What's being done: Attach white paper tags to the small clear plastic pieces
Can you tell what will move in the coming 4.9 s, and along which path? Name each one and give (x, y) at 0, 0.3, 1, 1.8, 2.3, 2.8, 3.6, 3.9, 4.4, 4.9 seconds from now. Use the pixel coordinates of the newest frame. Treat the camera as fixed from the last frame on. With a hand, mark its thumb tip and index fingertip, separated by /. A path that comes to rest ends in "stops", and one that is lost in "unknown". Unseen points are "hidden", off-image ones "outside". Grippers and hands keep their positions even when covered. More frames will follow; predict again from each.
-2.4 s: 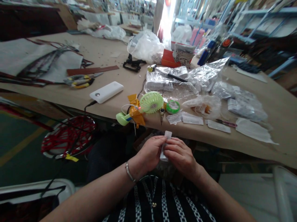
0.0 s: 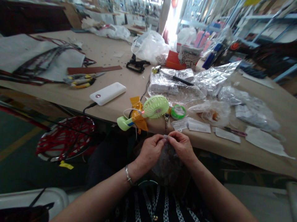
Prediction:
white paper tag: hidden hidden hidden (180, 124) (180, 135) (180, 127) (185, 127) (179, 149) (166, 170) (159, 179)
left hand: (166, 141)/(169, 141) (165, 135)/(168, 138) (164, 132)/(166, 137) (161, 142)/(164, 143) (177, 140)/(179, 144) (178, 138)/(183, 143) (178, 139)/(183, 145) (184, 140)/(186, 143) (170, 163)/(172, 164) (165, 173)/(166, 174)
right hand: (169, 138)/(168, 139) (168, 135)/(167, 137) (168, 133)/(167, 136) (179, 135)/(178, 126) (184, 139)/(181, 138) (183, 130)/(180, 130) (187, 133)/(183, 131) (182, 158)/(177, 157) (201, 201)/(197, 197) outside

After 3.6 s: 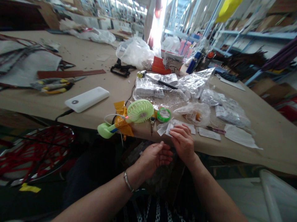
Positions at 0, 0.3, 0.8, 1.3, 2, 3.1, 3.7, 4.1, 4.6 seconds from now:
white paper tag: (170, 129) (165, 153) (153, 177) (147, 187) (145, 197) (149, 201) (147, 200) (146, 193) (152, 174)
white paper tag: hidden hidden hidden hidden hidden hidden hidden (186, 128) (182, 133)
left hand: (163, 142)/(169, 148) (169, 143)/(171, 146) (158, 168)/(161, 169) (153, 179)/(155, 181) (151, 187)/(154, 189) (156, 192)/(158, 194) (156, 188)/(157, 189) (155, 179)/(155, 182) (159, 162)/(159, 165)
right hand: (172, 135)/(168, 134) (168, 162)/(163, 162) (191, 203)/(187, 199) outside outside unknown

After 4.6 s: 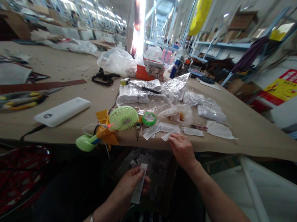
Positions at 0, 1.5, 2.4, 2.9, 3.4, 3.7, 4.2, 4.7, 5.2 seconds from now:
white paper tag: (140, 183) (143, 175) (142, 179) (138, 176) (136, 179) (134, 183) (136, 187) (132, 183) (130, 184)
white paper tag: (193, 131) (192, 131) (149, 168) (139, 183) hidden hidden hidden hidden hidden
left hand: (147, 168)/(147, 172) (149, 164)/(151, 164) (150, 166)/(153, 165) (142, 165)/(144, 164) (140, 164)/(143, 165) (141, 168)/(145, 169) (142, 172)/(146, 178) (139, 171)/(141, 177) (136, 168)/(139, 176)
right hand: (170, 142)/(167, 139) (188, 141)/(191, 132) (154, 172)/(149, 173) (142, 175)/(139, 176) (139, 183)/(135, 183) (143, 185)/(138, 178) (142, 176)/(134, 168) (138, 171)/(135, 158) (137, 167)/(135, 160)

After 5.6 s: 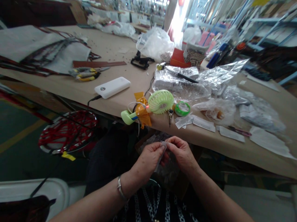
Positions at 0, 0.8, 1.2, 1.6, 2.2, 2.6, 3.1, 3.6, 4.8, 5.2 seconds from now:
white paper tag: (161, 152) (168, 134) (169, 132) (169, 131) (165, 140) hidden hidden hidden hidden hidden
white paper tag: hidden hidden hidden hidden hidden hidden (183, 120) (188, 122) (182, 147) (185, 149)
white paper tag: hidden hidden hidden hidden hidden hidden hidden (206, 121) (204, 128) (211, 129)
left hand: (168, 146)/(169, 155) (167, 130)/(170, 134) (168, 128)/(170, 132) (168, 127)/(170, 131) (164, 138)/(167, 143) (162, 146)/(164, 145) (164, 148)/(168, 150) (177, 146)/(178, 150) (185, 140)/(187, 141) (189, 142)/(192, 144)
right hand: (167, 144)/(166, 146) (171, 131)/(170, 133) (171, 129)/(171, 132) (172, 128)/(171, 130) (182, 136)/(179, 133) (184, 113)/(182, 108) (180, 128)/(179, 123) (189, 131)/(186, 129) (202, 134)/(199, 134) (207, 138)/(206, 137)

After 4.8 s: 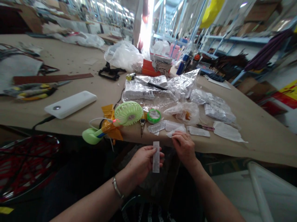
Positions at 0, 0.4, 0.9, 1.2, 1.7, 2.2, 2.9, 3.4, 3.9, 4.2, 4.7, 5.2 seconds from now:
white paper tag: (156, 157) (159, 158) (159, 161) (158, 162) (156, 163) (156, 162) (150, 163) (152, 169) (149, 172) (149, 179) (146, 172) (139, 169)
white paper tag: (174, 133) (178, 133) (157, 165) hidden hidden hidden hidden hidden hidden hidden hidden hidden
white paper tag: hidden hidden hidden (199, 133) (198, 131) (187, 143) (146, 173) hidden hidden hidden hidden hidden
left hand: (158, 149)/(161, 149) (161, 149)/(165, 151) (163, 153)/(164, 156) (164, 156)/(165, 157) (161, 154)/(163, 156) (161, 153)/(163, 156) (156, 155)/(157, 157) (157, 157)/(161, 160) (156, 163)/(157, 168) (158, 170)/(159, 176) (153, 164)/(155, 170) (146, 159)/(148, 166)
right hand: (174, 138)/(172, 139) (178, 141)/(176, 142) (163, 169)/(161, 173) (161, 173)/(159, 177) (192, 143)/(192, 134) (188, 149)/(185, 146) (153, 172)/(146, 172) (157, 155)/(158, 154) (154, 161)/(152, 154) (155, 172)/(151, 167) (152, 163)/(149, 151) (146, 154)/(147, 155)

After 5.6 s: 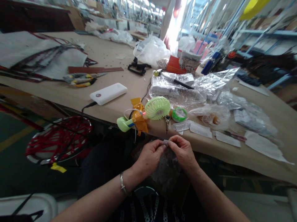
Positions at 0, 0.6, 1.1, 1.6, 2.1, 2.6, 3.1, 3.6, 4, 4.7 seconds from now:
white paper tag: (165, 144) (166, 138) (167, 137) (166, 143) hidden hidden hidden hidden hidden hidden
white paper tag: hidden hidden hidden (182, 125) (182, 129) (180, 147) (178, 153) (184, 155) (183, 158) (179, 157)
white paper tag: hidden hidden hidden hidden hidden (203, 129) (200, 132) (186, 158) hidden hidden
white paper tag: hidden hidden hidden hidden hidden hidden hidden hidden (235, 140) (230, 144)
left hand: (167, 147)/(169, 149) (165, 136)/(168, 140) (165, 135)/(167, 140) (164, 140)/(167, 145) (164, 149)/(167, 151) (183, 140)/(185, 144) (182, 146)/(184, 147) (187, 148)/(190, 150) (189, 152)/(190, 151) (183, 149)/(185, 151)
right hand: (169, 143)/(169, 145) (169, 137)/(169, 139) (169, 136)/(168, 138) (172, 141)/(171, 140) (182, 136)/(180, 132) (183, 158)/(178, 156) (199, 141)/(196, 135) (188, 159)/(183, 159) (184, 163)/(179, 162) (226, 150)/(222, 146)

